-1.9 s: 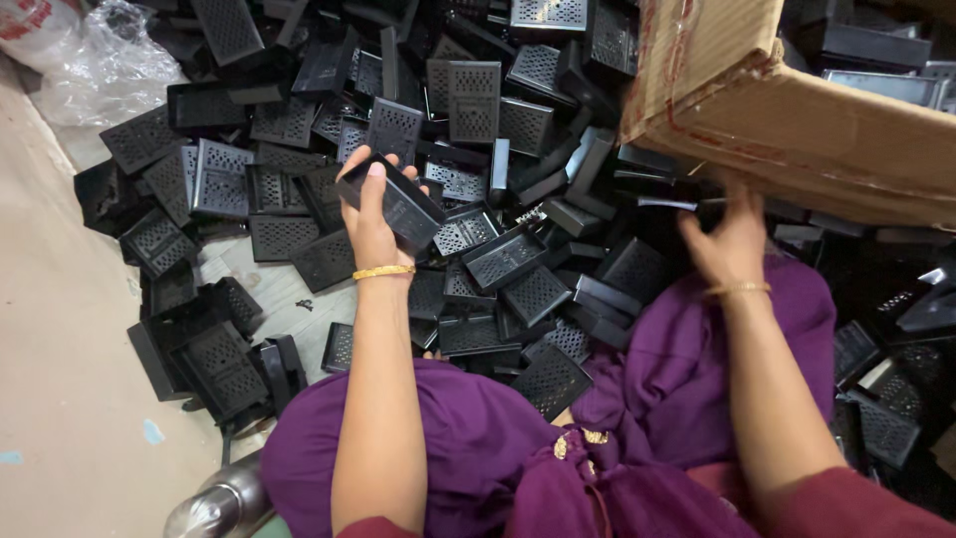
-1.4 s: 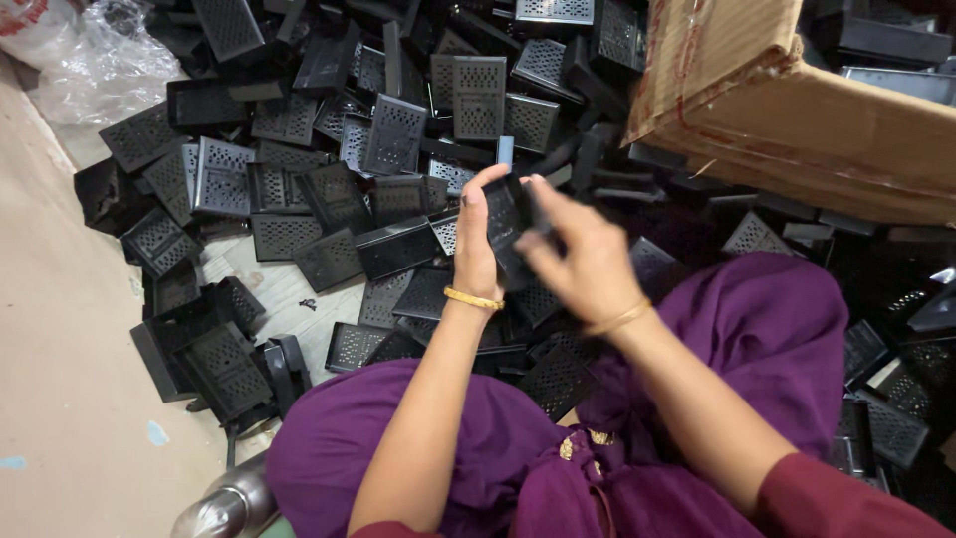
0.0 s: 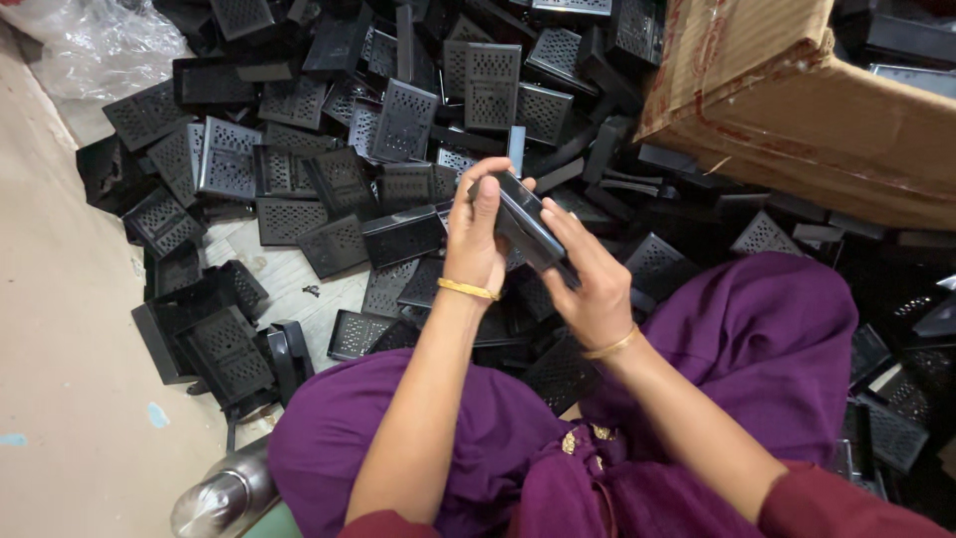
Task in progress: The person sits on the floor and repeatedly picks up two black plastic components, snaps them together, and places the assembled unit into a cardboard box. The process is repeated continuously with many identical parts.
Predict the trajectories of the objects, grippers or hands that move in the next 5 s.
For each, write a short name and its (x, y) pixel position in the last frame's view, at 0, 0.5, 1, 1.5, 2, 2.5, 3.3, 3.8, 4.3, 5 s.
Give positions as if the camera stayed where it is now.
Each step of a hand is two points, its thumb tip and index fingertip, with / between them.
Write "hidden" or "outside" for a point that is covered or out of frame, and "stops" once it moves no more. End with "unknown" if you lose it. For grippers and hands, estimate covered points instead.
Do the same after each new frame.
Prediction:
black plastic case half: (515, 224) (542, 191) hidden hidden hidden hidden hidden hidden hidden hidden
black perforated plastic case half: (529, 214) (557, 181) (758, 51) outside outside outside outside hidden hidden hidden
black plastic case half: (536, 217) (536, 217) (536, 217) (536, 217) hidden hidden hidden hidden hidden (530, 133)
black plastic case half: hidden hidden hidden (587, 59) (604, 176) (613, 122) (563, 48) (534, 52) hidden hidden
black perforated plastic case half: hidden hidden hidden (678, 90) (654, 124) (639, 102) (580, 44) (541, 41) hidden hidden
left hand: (483, 181)/(503, 163) (559, 195)/(518, 139) (519, 164)/(516, 128) (558, 102)/(552, 55) (591, 113)/(608, 99) (614, 62)/(625, 41) (575, 58)/(580, 7) (494, 22)/(511, 15) (507, 144)/(509, 132) (525, 99)/(521, 72)
right hand: (538, 263)/(548, 208) (574, 228)/(575, 176) outside (700, 107)/(695, 73) (673, 102)/(675, 76) (630, 130)/(641, 67) (571, 83)/(590, 4) (567, 68)/(568, 18) outside (572, 124)/(589, 71)

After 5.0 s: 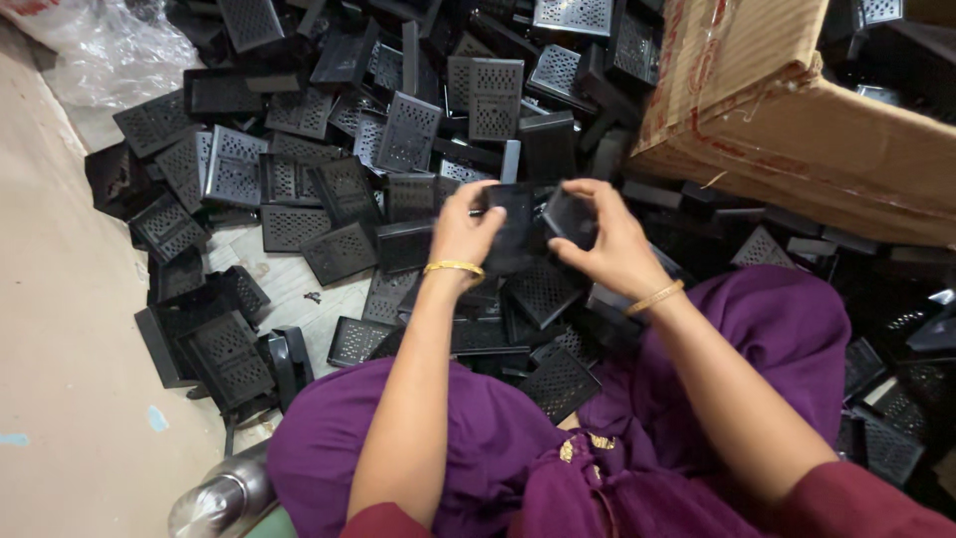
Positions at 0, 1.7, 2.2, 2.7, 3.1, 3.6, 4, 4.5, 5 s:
black plastic case half: (511, 227) (803, 128) hidden hidden hidden hidden hidden hidden hidden
black perforated plastic case half: (569, 218) (813, 126) hidden hidden hidden hidden hidden hidden hidden
glossy black plastic case half: (403, 244) (403, 244) (497, 196) (520, 165) (504, 213) (470, 235) hidden hidden hidden
black plastic case half: hidden hidden hidden (595, 317) (612, 305) (586, 341) (549, 297) (224, 251) hidden
black perforated plastic case half: hidden hidden hidden hidden hidden hidden hidden (521, 335) (532, 314)
left hand: (500, 210)/(496, 179) (525, 235)/(516, 198) (493, 228)/(481, 217) (507, 210)/(489, 184) (466, 208)/(446, 175) (478, 225)/(445, 187) (507, 295)/(515, 274) (230, 259)/(213, 262) (190, 329)/(161, 320)
right hand: (550, 247)/(569, 189) (770, 178)/(796, 144) (674, 214)/(664, 197) (588, 342)/(580, 324) (619, 299)/(617, 283) (591, 370)/(596, 338) (582, 301)/(588, 280) (528, 361)/(510, 350) (558, 304)/(555, 297)

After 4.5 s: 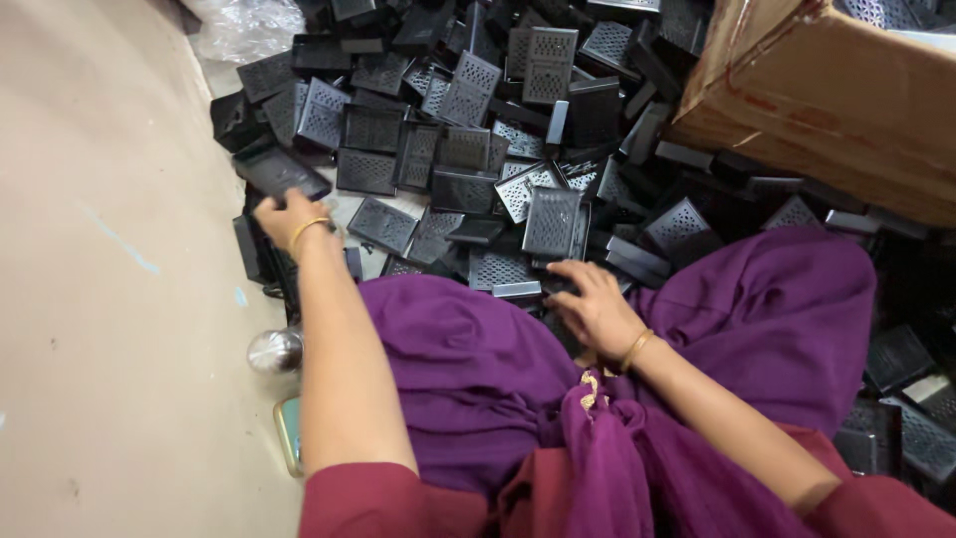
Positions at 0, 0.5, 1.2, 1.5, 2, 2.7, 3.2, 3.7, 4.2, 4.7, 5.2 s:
black perforated plastic tray half: (382, 224) (382, 224) (378, 220) (391, 218) (376, 170) (526, 207) (528, 201) (557, 210) (564, 218) (557, 269) (555, 280)
black perforated plastic case half: (562, 287) (576, 266) (590, 266) (593, 274) (582, 264) (573, 205) (569, 207) (576, 204) (580, 211) (568, 264) (563, 274)
left hand: (285, 181)/(270, 183) (242, 242)/(219, 231) (406, 216)/(351, 209) (417, 216)/(366, 203) (364, 184)/(364, 144) (515, 218)/(491, 171) (494, 191)/(541, 180) (523, 206)/(568, 196) (533, 223)/(581, 222) (545, 229)/(569, 209) (537, 228)/(559, 232)
right hand: (567, 316)/(548, 301) (605, 257)/(603, 249) (620, 280)/(619, 260) (622, 286)/(619, 266) (612, 275)/(610, 255) (566, 233)/(592, 222) (551, 227)/(590, 174) (558, 222)/(591, 171) (562, 246)/(594, 191) (565, 263)/(570, 220) (557, 269)/(561, 236)

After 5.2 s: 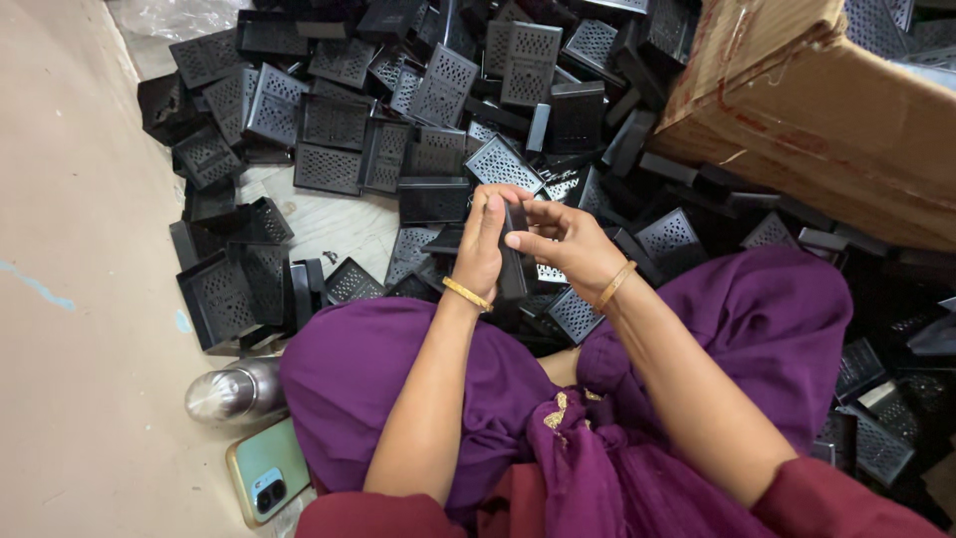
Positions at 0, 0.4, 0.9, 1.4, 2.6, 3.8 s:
black perforated plastic tray half: (509, 251) (511, 226) hidden hidden hidden hidden
black perforated plastic case half: (518, 247) (518, 220) hidden hidden hidden hidden
black plastic case half: hidden hidden (454, 243) (459, 243) (430, 197) (393, 207)
left hand: (491, 198)/(514, 203) (461, 189)/(480, 187) (417, 288)/(392, 243) (440, 268)/(425, 223) (448, 213)/(455, 200) (511, 244)/(502, 201)
right hand: (512, 241)/(517, 209) (532, 247)/(538, 214) (833, 108)/(849, 71) (496, 264)/(485, 230) (571, 269)/(590, 197) (563, 210)/(567, 161)

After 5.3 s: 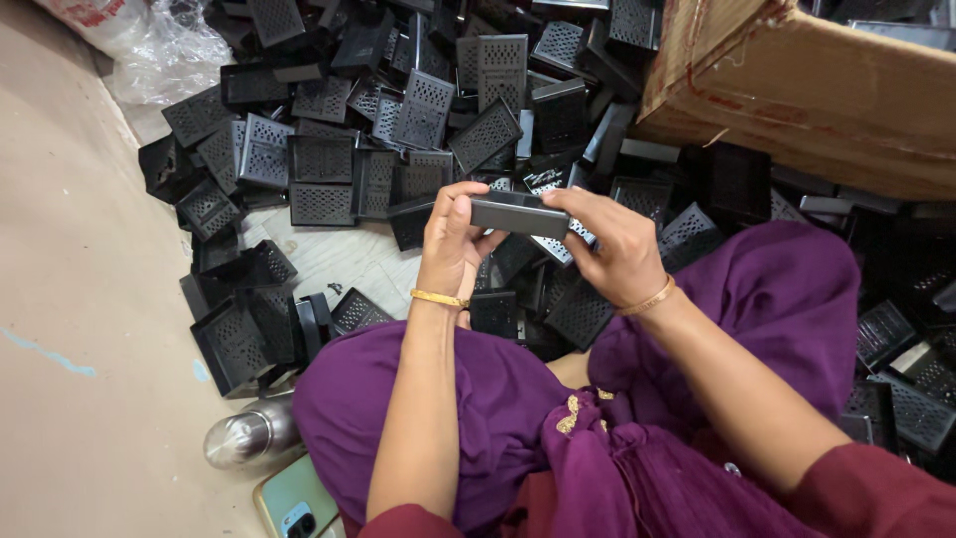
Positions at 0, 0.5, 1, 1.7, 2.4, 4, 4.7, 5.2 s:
black plastic case half: (414, 223) (422, 217) (440, 200) (497, 211) (535, 240) hidden hidden hidden
black perforated plastic case half: hidden (573, 226) (553, 231) (561, 214) (565, 233) hidden hidden hidden
black perforated plastic tray half: hidden hidden hidden hidden hidden (633, 218) (683, 181) (642, 229)
black plastic case half: hidden hidden hidden hidden hidden (526, 240) (550, 244) (550, 233)
left hand: (459, 197)/(481, 185) (414, 213)/(372, 204) (408, 207)/(400, 174) (461, 211)/(461, 172) (543, 277)/(531, 197) (507, 271)/(497, 248) (556, 277)/(518, 221) (563, 243)/(505, 179)
right hand: (564, 236)/(550, 195) (937, 70)/outside (563, 271)/(528, 225) (559, 259)/(528, 185) (568, 277)/(552, 193) (865, 87)/(876, 50) (668, 199)/(664, 146) (665, 195)/(634, 163)

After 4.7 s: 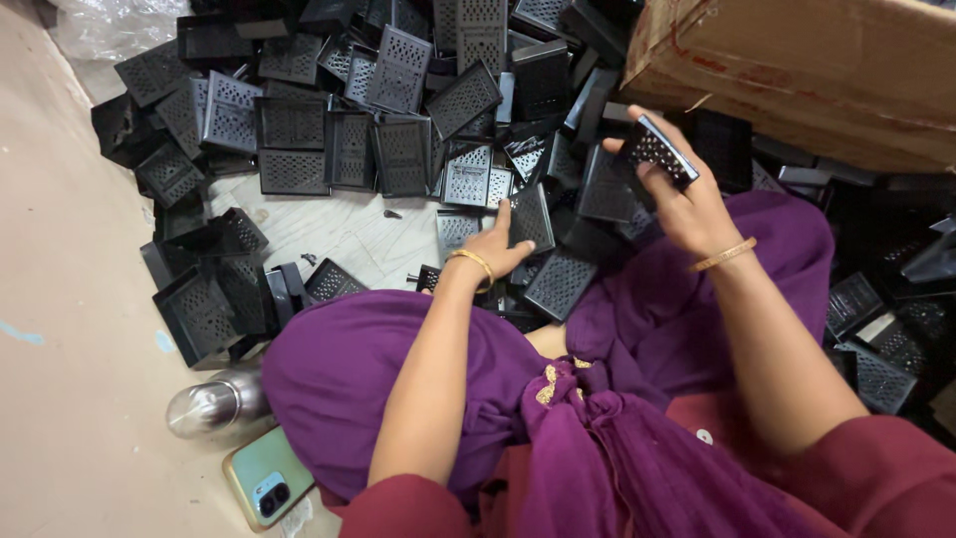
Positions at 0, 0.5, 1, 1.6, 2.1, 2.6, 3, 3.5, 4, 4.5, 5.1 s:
black perforated plastic tray half: (659, 151) (618, 201) (572, 192) (560, 205) (534, 186) hidden hidden hidden hidden hidden hidden
black plastic case half: (529, 220) (527, 207) (532, 184) (535, 202) (527, 200) hidden hidden hidden hidden hidden hidden
black plastic case half: hidden hidden hidden hidden hidden (500, 213) (490, 213) (497, 189) (492, 193) (501, 189) (507, 190)
left hand: (535, 253)/(497, 196) (540, 218)/(482, 152) (547, 224)/(530, 136) (549, 235)/(537, 156) (478, 167)/(507, 155) (481, 262)/(474, 240) (488, 194)/(483, 174) (516, 208)/(497, 156) (514, 227)/(497, 151) (521, 239)/(510, 152) (471, 171)/(472, 148)
right hand: (643, 170)/(639, 115) (639, 165)/(611, 133) (557, 244)/(577, 158) (545, 247)/(563, 149) (562, 225)/(549, 179) outside (517, 219)/(510, 194) (526, 226)/(516, 213) (521, 207)/(526, 182) (532, 235)/(525, 157) (531, 224)/(527, 150)

